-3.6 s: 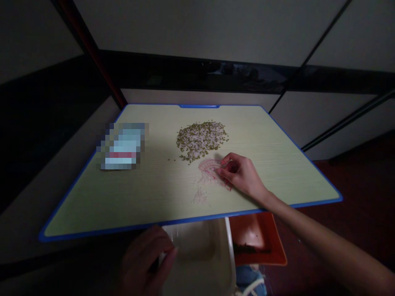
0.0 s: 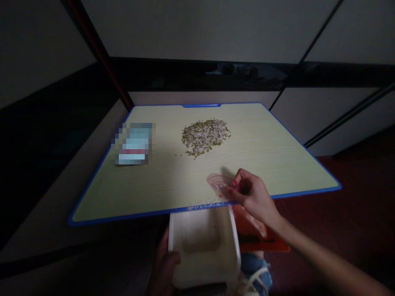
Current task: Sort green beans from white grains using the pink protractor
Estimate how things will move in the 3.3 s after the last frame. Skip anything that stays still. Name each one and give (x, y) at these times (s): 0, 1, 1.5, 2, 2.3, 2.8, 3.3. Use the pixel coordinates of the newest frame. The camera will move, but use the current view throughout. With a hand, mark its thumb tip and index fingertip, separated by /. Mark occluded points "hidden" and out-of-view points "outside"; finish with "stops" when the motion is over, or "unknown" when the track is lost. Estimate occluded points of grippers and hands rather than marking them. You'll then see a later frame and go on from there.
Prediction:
pink transparent protractor: (222, 187) (196, 182) (192, 196) (191, 201) (199, 187) (241, 174) (253, 144)
white plastic tub: (204, 246) (203, 246) (203, 246) (203, 246) (203, 246) (202, 246) (207, 226)
small pile of white grains: (202, 206) (202, 206) (194, 208) hidden hidden hidden hidden
left hand: (177, 255)/(175, 226) (177, 255)/(176, 224) (177, 255)/(176, 223) (176, 255)/(175, 224) (177, 253)/(175, 224) (168, 245)/(163, 240) (178, 198)/(181, 201)
right hand: (229, 187)/(239, 189) (202, 180)/(199, 175) (198, 192)/(195, 189) (197, 200)/(193, 194) (204, 188)/(202, 180) (247, 175)/(246, 169) (256, 141)/(259, 142)

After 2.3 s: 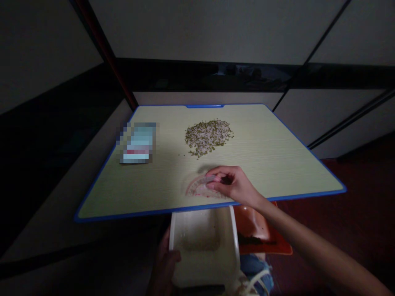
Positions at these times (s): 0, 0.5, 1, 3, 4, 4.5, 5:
pink transparent protractor: (201, 187) (243, 174) (255, 145) (229, 132) (212, 143) (209, 150) (213, 149)
white plastic tub: (204, 246) (204, 245) (209, 225) hidden hidden hidden hidden
left hand: (178, 251)/(177, 223) (170, 243)/(165, 238) (181, 197)/(184, 200) unknown
right hand: (207, 187)/(204, 180) (249, 176)/(249, 169) (259, 141)/(261, 142) (233, 129)/(233, 128) (214, 140)/(212, 140) (212, 147)/(209, 147) (219, 143)/(216, 143)

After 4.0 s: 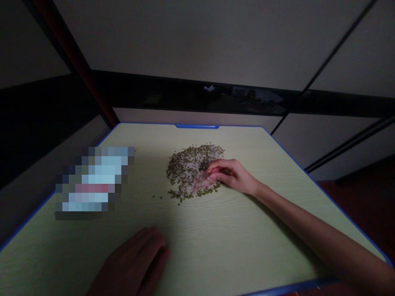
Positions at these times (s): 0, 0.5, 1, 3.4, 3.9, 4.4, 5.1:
pink transparent protractor: (204, 181) (200, 192) (204, 194) (243, 180) (237, 179) (236, 180) (238, 183)
right hand: (207, 177)/(205, 175) (204, 188)/(201, 186) (213, 186)/(209, 185) (251, 179)/(249, 174) (244, 178)/(241, 173) (243, 178)/(240, 175) (245, 180)/(241, 178)

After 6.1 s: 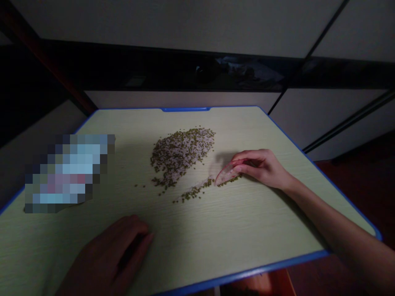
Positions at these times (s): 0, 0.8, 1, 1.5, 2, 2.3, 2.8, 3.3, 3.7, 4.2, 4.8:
pink transparent protractor: (227, 173) (234, 189) (234, 189) (230, 172) (228, 169) (228, 169) (225, 170) (223, 171) (222, 169) (222, 171) (220, 173)
left hand: (150, 241)/(148, 238) (151, 239)/(148, 238) (151, 239)/(148, 237) (150, 241)/(146, 237) (157, 237)/(154, 228) (149, 240)/(147, 238) (153, 239)/(153, 234) (154, 239)/(150, 236) stops
right hand: (233, 170)/(229, 167) (239, 186)/(235, 181) (239, 184)/(234, 179) (235, 173)/(233, 166) (235, 168)/(234, 164) (234, 169)/(233, 164) (232, 171)/(231, 166) (230, 172)/(229, 167) (228, 171)/(227, 164) (229, 172)/(227, 166) (228, 173)/(226, 168)

